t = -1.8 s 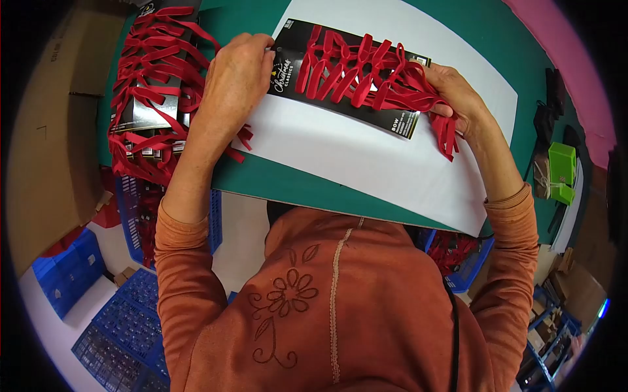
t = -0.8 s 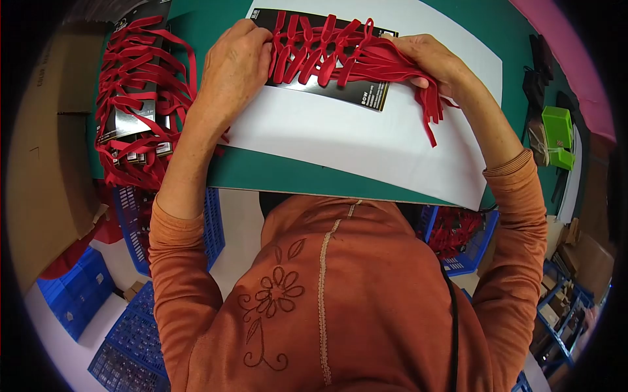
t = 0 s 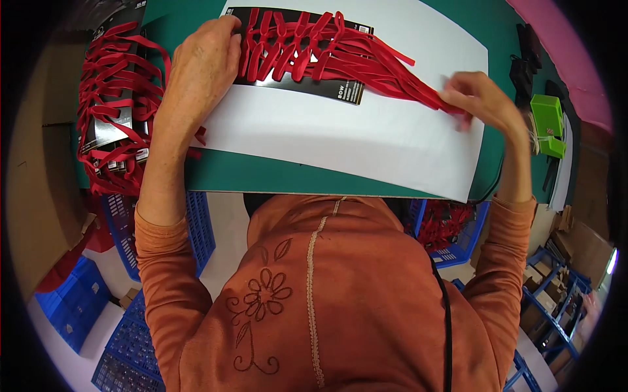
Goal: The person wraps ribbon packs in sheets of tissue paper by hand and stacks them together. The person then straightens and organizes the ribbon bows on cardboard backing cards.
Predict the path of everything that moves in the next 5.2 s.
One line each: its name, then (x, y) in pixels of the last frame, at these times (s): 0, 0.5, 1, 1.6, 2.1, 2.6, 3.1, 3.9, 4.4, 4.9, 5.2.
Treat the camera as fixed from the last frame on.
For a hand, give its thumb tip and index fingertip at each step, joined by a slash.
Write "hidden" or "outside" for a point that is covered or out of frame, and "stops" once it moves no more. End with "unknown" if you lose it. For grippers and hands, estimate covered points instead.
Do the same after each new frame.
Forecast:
white tissue paper sheet: (353, 90) (353, 90) (353, 90) (353, 90) (379, 97) (380, 99) (365, 89) (355, 63) (362, 65) (362, 67) (369, 71)
left hand: (232, 40)/(237, 30) (325, 66)/(332, 24) (355, 84)/(354, 35) (359, 94)/(351, 37) (388, 127)/(405, 92) (417, 179)/(411, 174) (395, 147)/(396, 142) (206, 56)/(207, 57) (226, 37)/(214, 34) (354, 57)/(349, 6) (354, 60)/(351, 12)
right hand: (442, 93)/(449, 104) (342, 78)/(358, 41) (346, 82)/(361, 41) (442, 117)/(456, 89) (466, 179)/(471, 178) (469, 171)/(471, 167) (465, 175)/(466, 156) (487, 119)/(481, 119) (480, 117)/(477, 125) (480, 120)/(477, 126) (482, 125)/(481, 133)

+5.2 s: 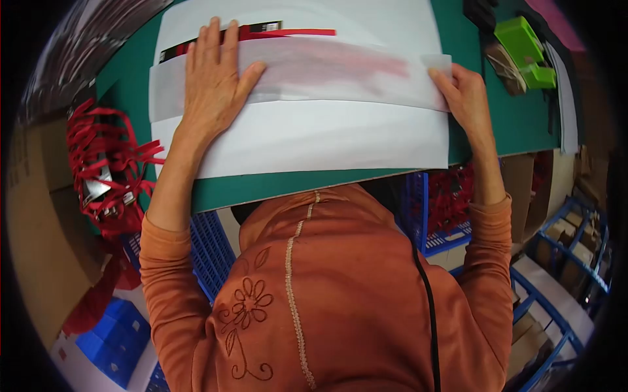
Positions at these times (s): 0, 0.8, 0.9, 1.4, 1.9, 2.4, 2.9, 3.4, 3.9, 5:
white tissue paper sheet: (299, 64) (310, 56) (310, 53) (310, 54) (326, 50) (307, 50) (306, 54) (283, 43) (298, 58) (297, 64)
left hand: (260, 62)/(239, 22) (258, 67)/(231, 22) (219, 67)/(194, 32) (378, 107)/(384, 94) (416, 96)/(420, 95) (420, 87)/(419, 86) (255, 84)/(252, 77) (168, 33)/(187, 34) (165, 43)/(177, 43) (170, 65)/(164, 69)
right hand: (436, 74)/(441, 84) (361, 65)/(384, 33) (384, 66)/(404, 38) (442, 67)/(444, 52) (461, 47)/(453, 50) outside/(452, 15) (443, 12)/(441, 11) (458, 76)/(464, 68) (459, 68)/(463, 60) (469, 67)/(459, 64)

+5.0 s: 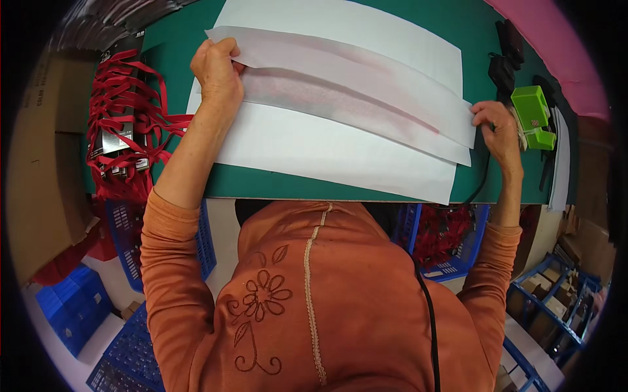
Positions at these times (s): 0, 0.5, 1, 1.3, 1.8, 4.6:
left hand: (232, 47)/(225, 48) (231, 50)/(225, 49) (209, 45)/(209, 46) (216, 27)/(222, 11) (296, 73)/(292, 35) unknown
right hand: (484, 123)/(476, 119) (273, 62)/(277, 35) (266, 96)/(269, 57) (266, 101)/(268, 61) (303, 73)/(315, 46) (561, 148)/(561, 150)

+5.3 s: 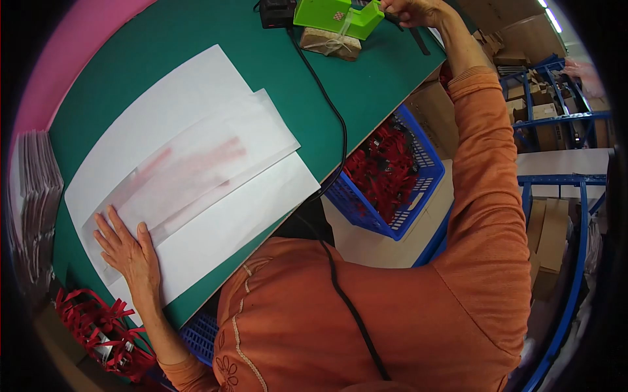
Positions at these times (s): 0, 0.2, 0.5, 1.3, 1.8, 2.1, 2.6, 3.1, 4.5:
piece of clear tape: hidden (380, 6) (381, 7) (416, 1) (97, 230) (103, 251) (110, 254) (113, 254) hidden
right hand: (388, 9)/(382, 8) (387, 9)/(382, 7) (385, 9)/(380, 7) (413, 13)/outside (110, 236)/(87, 225) (108, 247)/(97, 245) (114, 252)/(109, 248) (114, 248)/(109, 246) (145, 163)/(145, 152)

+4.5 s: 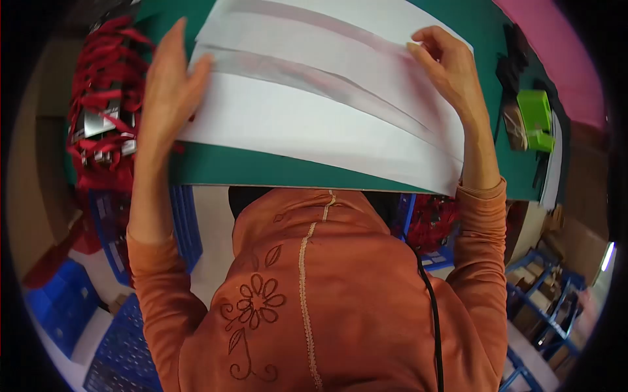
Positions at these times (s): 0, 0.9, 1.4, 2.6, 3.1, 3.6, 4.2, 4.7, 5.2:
black card of red ribbon bows: (289, 44) (289, 44) (289, 44) (284, 65) (283, 67) (295, 71) (295, 71) (295, 71) (287, 69)
white tissue paper sheet: (348, 64) (359, 74) (368, 71) (284, 62) (282, 65) (295, 70) (295, 70) (295, 70) (286, 66)
left hand: (208, 60)/(197, 16) (440, 137)/(444, 131) (396, 127)/(404, 83) (303, 86)/(307, 106) (305, 112)/(311, 121) (290, 45)/(278, 10) (323, 104)/(290, 30) (320, 103)/(279, 29) (260, 20)/(234, 24)
right hand: (413, 49)/(415, 43) (489, 131)/(479, 132) (517, 112)/(501, 104) outside/(248, 5) (267, 56)/(254, 34) (273, 66)/(269, 29) (333, 109)/(350, 52) (339, 56)/(358, 54) (339, 58)/(352, 48)

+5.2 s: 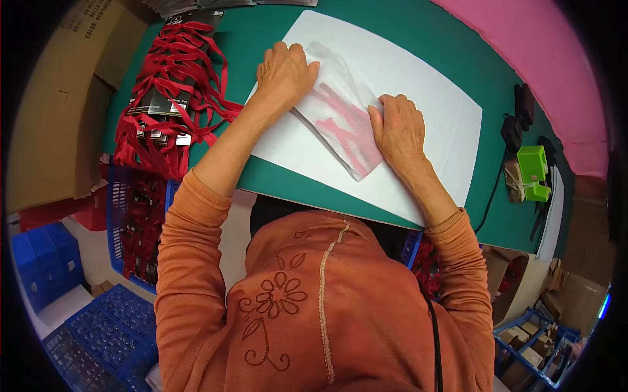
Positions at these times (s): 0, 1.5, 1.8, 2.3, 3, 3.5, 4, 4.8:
black card of red ribbon bows: (332, 113) outside outside outside outside hidden hidden hidden
white tissue paper sheet: (332, 110) outside outside outside outside hidden hidden hidden
black card of red ribbon bows: (175, 67) (175, 67) (175, 67) (172, 70) (176, 60) (257, 39) (329, 79) (337, 108)
left hand: (316, 67)/(294, 64) outside (132, 35)/(134, 35) (143, 54)/(146, 63) (145, 22)/(158, 30) outside (277, 38)/(298, 46) (290, 39)/(312, 52)
right hand: (372, 111)/(382, 104) outside outside outside outside/(221, 4) outside (391, 31)/(376, 37) (414, 92)/(395, 98)

